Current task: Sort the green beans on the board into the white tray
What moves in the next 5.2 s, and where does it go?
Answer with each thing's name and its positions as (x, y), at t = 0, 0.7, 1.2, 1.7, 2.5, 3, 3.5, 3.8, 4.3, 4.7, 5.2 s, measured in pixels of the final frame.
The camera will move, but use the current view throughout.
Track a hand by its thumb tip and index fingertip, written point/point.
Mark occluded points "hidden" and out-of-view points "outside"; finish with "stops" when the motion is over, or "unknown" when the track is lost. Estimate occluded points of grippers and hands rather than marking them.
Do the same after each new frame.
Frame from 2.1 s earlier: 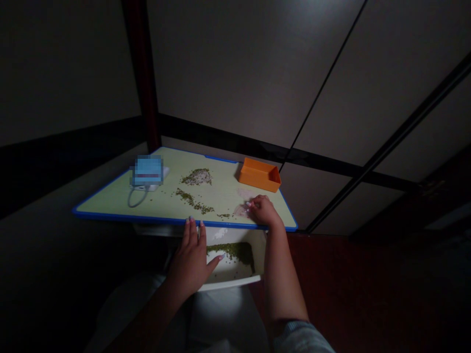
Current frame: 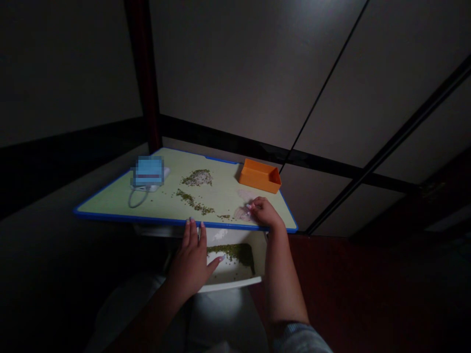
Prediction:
translucent pink plastic scoop: (242, 211) (241, 212) (239, 212) (238, 213) (236, 213) (232, 212) (230, 212) (229, 213) (228, 214) (228, 214) (235, 210)
right hand: (249, 206)/(250, 213) (247, 207)/(248, 213) (245, 207)/(246, 214) (243, 208)/(245, 214) (242, 207)/(244, 214) (237, 207)/(239, 213) (236, 206)/(238, 212) (234, 207)/(237, 213) (233, 209)/(235, 214) (233, 209)/(235, 213) (241, 205)/(242, 210)

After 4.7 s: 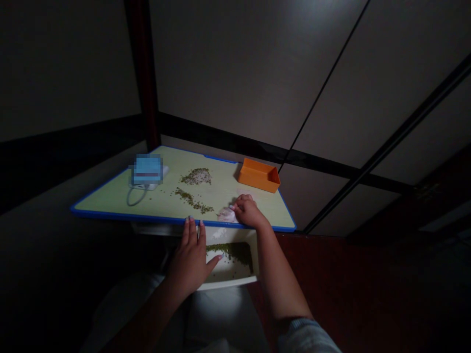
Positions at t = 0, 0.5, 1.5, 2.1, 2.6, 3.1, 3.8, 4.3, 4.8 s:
translucent pink plastic scoop: (227, 213) (234, 209) (236, 207) (235, 208) (243, 205) (243, 199) (238, 199) (227, 205) (230, 208)
left hand: (219, 253)/(202, 224) (215, 252)/(201, 223) (211, 250)/(198, 224) (211, 250)/(198, 224) (212, 250)/(200, 224) (211, 244)/(202, 221) (212, 249)/(202, 224) stops
right hand: (232, 208)/(233, 212) (240, 203)/(241, 209) (243, 202)/(242, 206) (239, 204)/(241, 206) (249, 201)/(250, 205) (248, 196)/(248, 198) (245, 196)/(245, 198) (234, 199)/(233, 201) (238, 202)/(237, 205)

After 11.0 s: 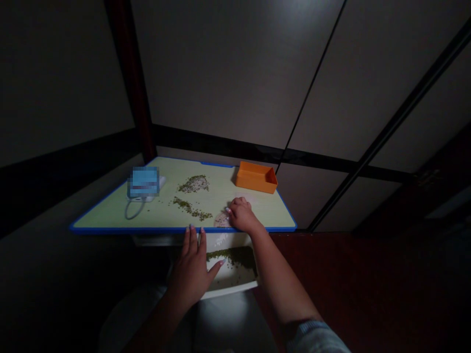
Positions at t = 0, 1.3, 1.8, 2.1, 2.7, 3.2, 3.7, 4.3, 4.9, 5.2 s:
translucent pink plastic scoop: (222, 218) (241, 204) (227, 218) (231, 214) (229, 215) (229, 213) (227, 214) (235, 208) stops
right hand: (228, 211)/(228, 213) (249, 200)/(248, 204) (232, 210)/(233, 215) (238, 207)/(240, 211) (235, 208)/(238, 214) (236, 206)/(239, 213) (233, 208)/(236, 215) (242, 204)/(243, 208) stops

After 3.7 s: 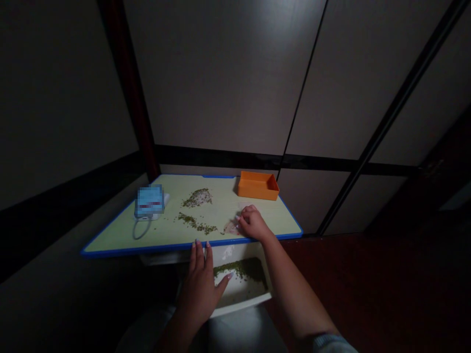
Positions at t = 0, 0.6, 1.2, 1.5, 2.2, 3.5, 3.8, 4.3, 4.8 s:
translucent pink plastic scoop: (232, 226) (240, 219) (235, 222) (236, 220) (244, 219) (243, 217) (242, 215) (240, 217) (238, 221)
right hand: (238, 218)/(241, 225) (246, 214)/(247, 218) (241, 215)/(241, 220) (242, 214)/(244, 218) (250, 214)/(251, 219) (249, 212)/(249, 217) (249, 210)/(250, 215) (249, 211)/(249, 216) (245, 215)/(246, 219)

